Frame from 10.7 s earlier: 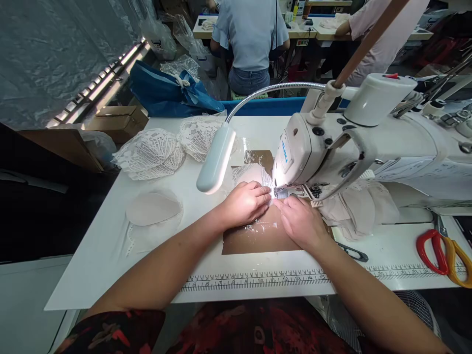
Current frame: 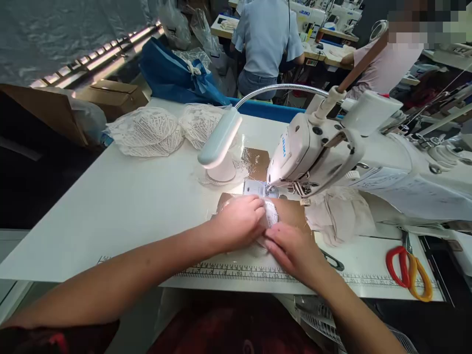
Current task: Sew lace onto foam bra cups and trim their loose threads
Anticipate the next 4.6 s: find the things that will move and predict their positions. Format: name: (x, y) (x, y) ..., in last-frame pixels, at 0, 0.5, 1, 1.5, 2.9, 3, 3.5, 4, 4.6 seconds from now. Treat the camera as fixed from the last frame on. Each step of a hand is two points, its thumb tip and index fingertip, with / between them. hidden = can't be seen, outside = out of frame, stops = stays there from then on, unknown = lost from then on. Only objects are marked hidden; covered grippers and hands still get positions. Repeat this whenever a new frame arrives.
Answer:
lace-covered foam bra cup: (265, 218) (253, 226) (249, 223) (255, 210) (251, 210) (251, 209) (250, 202) (249, 194) (248, 186)
left hand: (263, 223)/(260, 219) (256, 218)/(258, 207) (258, 214)/(263, 192) (259, 219)/(266, 205) (258, 211)/(267, 203) (258, 210)/(267, 203) (257, 205)/(266, 199) (259, 200)/(266, 195) (256, 204)/(251, 205)
right hand: (270, 240)/(265, 238) (266, 216)/(262, 206) (268, 212)/(264, 197) (278, 210)/(270, 202) (277, 213)/(265, 202) (277, 212)/(265, 202) stops

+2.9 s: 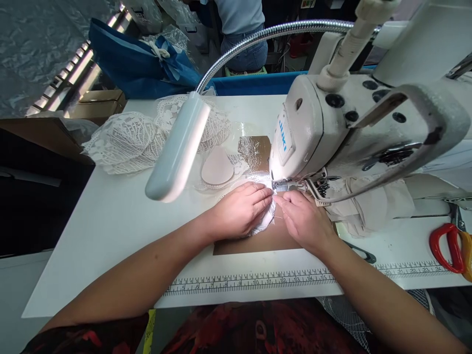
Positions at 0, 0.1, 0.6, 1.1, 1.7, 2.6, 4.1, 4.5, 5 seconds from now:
lace-covered foam bra cup: (258, 210) (258, 209) (256, 201) (253, 192) (251, 184) stops
left hand: (266, 211)/(276, 200) (266, 211)/(275, 199) (265, 204)/(275, 195) (265, 199)/(273, 190) (263, 205)/(257, 205) (263, 212)/(271, 199) (261, 219)/(271, 213) (259, 219)/(272, 214) (253, 216)/(271, 215)
right hand: (289, 209)/(273, 198) (289, 208)/(273, 197) (288, 205)/(275, 194) (286, 204)/(272, 195) (289, 205)/(273, 197) (292, 212)/(274, 203) (290, 221)/(273, 221) stops

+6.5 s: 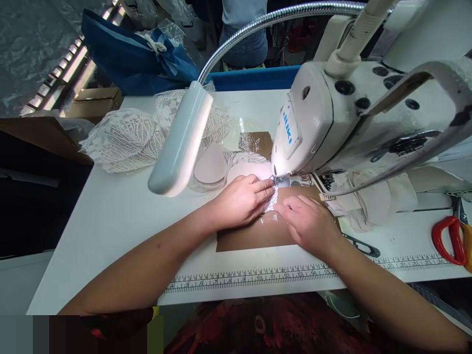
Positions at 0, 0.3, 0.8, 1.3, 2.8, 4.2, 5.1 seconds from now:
lace-covered foam bra cup: (250, 176) (249, 174) (247, 170) (246, 170) (257, 197) stops
left hand: (269, 204)/(275, 191) (268, 201)/(275, 191) (266, 193)/(273, 185) (266, 202)/(263, 183) (272, 219)/(277, 207) (275, 214)/(274, 202) (273, 216)/(275, 199)
right hand: (292, 215)/(276, 212) (293, 207)/(277, 199) (295, 201)/(276, 189) (293, 202)/(277, 191) (291, 203)/(278, 198) (296, 205)/(285, 203) (296, 206)/(282, 202)

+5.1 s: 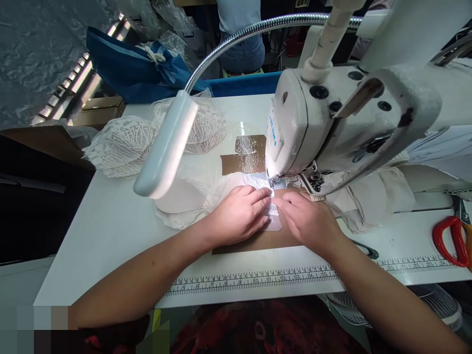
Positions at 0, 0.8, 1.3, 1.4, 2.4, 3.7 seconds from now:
lace-covered foam bra cup: (254, 199) (254, 199) (251, 192) (251, 192) (243, 181) (258, 242)
black thread snips: (364, 250) (364, 250) (364, 250) (364, 250) (364, 250) (333, 240)
left hand: (269, 218)/(271, 202) (268, 217)/(272, 198) (267, 208)/(270, 189) (266, 208)/(270, 191) (257, 195)/(266, 185) (253, 252)/(261, 225)
right hand: (292, 208)/(278, 204) (291, 211)/(280, 209) (288, 210)/(277, 204) (287, 214)/(276, 210) (285, 208)/(273, 199) (352, 256)/(330, 233)

